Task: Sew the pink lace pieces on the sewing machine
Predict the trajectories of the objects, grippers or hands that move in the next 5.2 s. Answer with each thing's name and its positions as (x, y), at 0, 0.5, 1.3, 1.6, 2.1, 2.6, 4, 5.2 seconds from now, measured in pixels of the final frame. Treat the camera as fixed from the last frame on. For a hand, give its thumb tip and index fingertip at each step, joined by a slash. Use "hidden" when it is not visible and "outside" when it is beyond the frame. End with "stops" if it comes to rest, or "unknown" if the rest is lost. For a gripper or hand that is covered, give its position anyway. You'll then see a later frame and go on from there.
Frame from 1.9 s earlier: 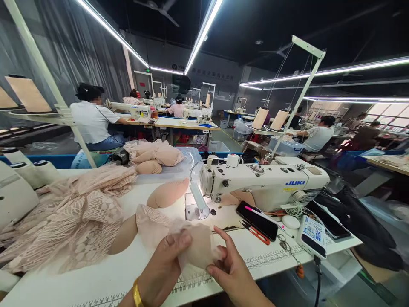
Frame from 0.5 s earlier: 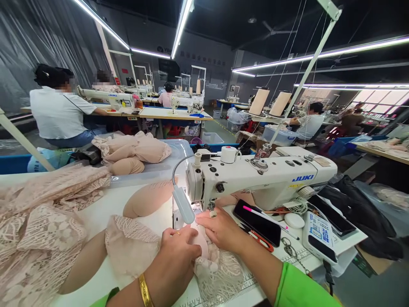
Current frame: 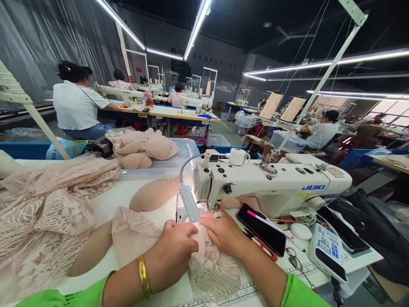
pink lace-covered bra cup: (207, 258) (200, 246) (196, 233) (195, 230) (192, 231) (191, 217) (195, 225) (188, 232)
left hand: (185, 256)/(189, 264) (178, 242)/(181, 247) (179, 230)/(185, 232) (180, 228)/(184, 232) (186, 238)/(189, 230) (187, 240)/(184, 242) (189, 232)/(189, 240) (187, 233)/(190, 239)
right hand: (209, 228)/(198, 226) (211, 228)/(200, 228) (212, 221)/(208, 225) (213, 218)/(209, 219) (200, 253)/(192, 236) (208, 231)/(199, 232) (213, 218)/(204, 218) (203, 227)/(200, 225)

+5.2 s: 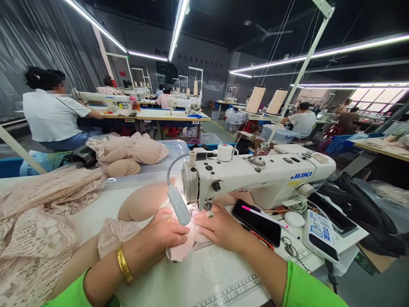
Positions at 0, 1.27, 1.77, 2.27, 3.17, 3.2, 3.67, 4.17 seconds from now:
pink lace-covered bra cup: (182, 237) (185, 227) (185, 229) (185, 228) (183, 228) (183, 228) (180, 222) (179, 220)
left hand: (181, 238)/(185, 243) (173, 234)/(182, 235) (174, 233)/(178, 235) (176, 237)/(181, 237) (175, 238)/(179, 239) (175, 238)/(178, 240) (188, 255)/(183, 255) (186, 230)/(183, 234)
right hand: (198, 229)/(195, 227) (201, 226)/(194, 221) (205, 218)/(202, 220) (205, 218)/(203, 220) (204, 226)/(198, 228) (203, 228)/(197, 231) (202, 238)/(203, 247) (201, 226)/(197, 229)

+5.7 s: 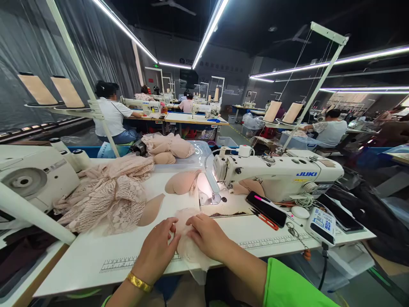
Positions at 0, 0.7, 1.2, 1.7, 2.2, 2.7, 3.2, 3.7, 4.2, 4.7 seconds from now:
sheer pink lace piece: (189, 239) (198, 234) (200, 244) (199, 234) (203, 235) (214, 219) (195, 192) (196, 191) stops
beige foam bra cup: (151, 210) (151, 210) (151, 210) (148, 212) (189, 223) (199, 207) (202, 197) stops
left hand: (178, 231)/(178, 222) (184, 232)/(182, 223) (195, 215)/(187, 220) (163, 210)/(164, 199) (197, 208)/(197, 213) (200, 198)/(194, 200) (199, 211)/(203, 219) (206, 206)/(206, 213) (209, 206)/(210, 210) (211, 205)/(216, 206)
right hand: (189, 234)/(186, 227) (197, 211)/(193, 210) (209, 206)/(204, 210) (207, 203)/(206, 212) (208, 201)/(204, 208) (214, 193)/(208, 190) (213, 209)/(213, 214) (222, 206)/(217, 209) (224, 208)/(218, 212) (224, 208)/(217, 208)

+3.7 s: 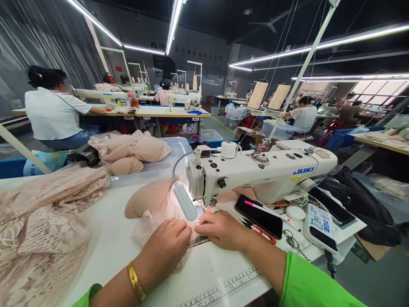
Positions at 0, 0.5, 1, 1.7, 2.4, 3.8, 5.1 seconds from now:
sheer pink lace piece: (163, 222) (163, 222) (164, 223) (175, 223) (170, 216) outside outside
beige foam bra cup: (177, 218) (177, 218) (178, 219) (181, 222) (174, 217) outside outside
left hand: (184, 235)/(184, 245) (187, 235)/(190, 240) (189, 234)/(197, 233) (188, 224)/(193, 225) (180, 216)/(185, 220) outside/(161, 286) (177, 284)/(180, 268)
right hand: (205, 228)/(199, 234) (208, 232)/(200, 239) (208, 230)/(199, 232) (207, 222)/(201, 226) (205, 225)/(197, 225) outside outside/(202, 259)

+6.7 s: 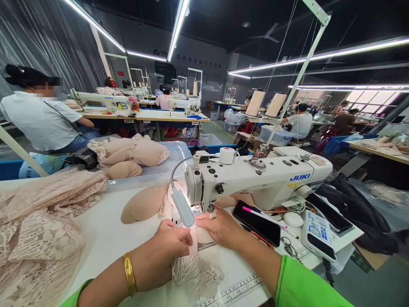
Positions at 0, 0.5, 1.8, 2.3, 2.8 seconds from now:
sheer pink lace piece: (193, 258) (191, 260) (189, 243) (192, 235) (193, 228)
beige foam bra cup: (190, 242) (189, 241) (186, 233) (187, 227) (188, 223)
right hand: (204, 224)/(194, 228) (205, 225)/(194, 232) (205, 247)/(202, 256) (212, 229)/(203, 233) (210, 219)/(205, 221)

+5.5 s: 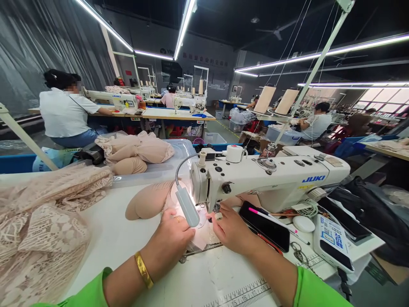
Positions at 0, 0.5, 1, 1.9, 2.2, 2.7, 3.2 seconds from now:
sheer pink lace piece: (189, 224) (188, 221) (187, 221) (185, 221) (174, 203) (163, 180) (138, 236)
beige foam bra cup: (190, 226) (190, 224) (189, 224) (185, 221) (174, 203) (163, 180) (150, 239)
left hand: (187, 233)/(188, 241) (187, 234)/(188, 241) (188, 238)/(193, 243) (189, 224)/(192, 233) (186, 214)/(185, 222) (165, 165)/(162, 169) (165, 254)/(179, 260)
right hand: (215, 222)/(207, 221) (215, 219)/(206, 217) (216, 229)/(208, 234) (211, 231)/(201, 233) (209, 231)/(200, 232) (210, 230)/(204, 235) (209, 229)/(202, 232)

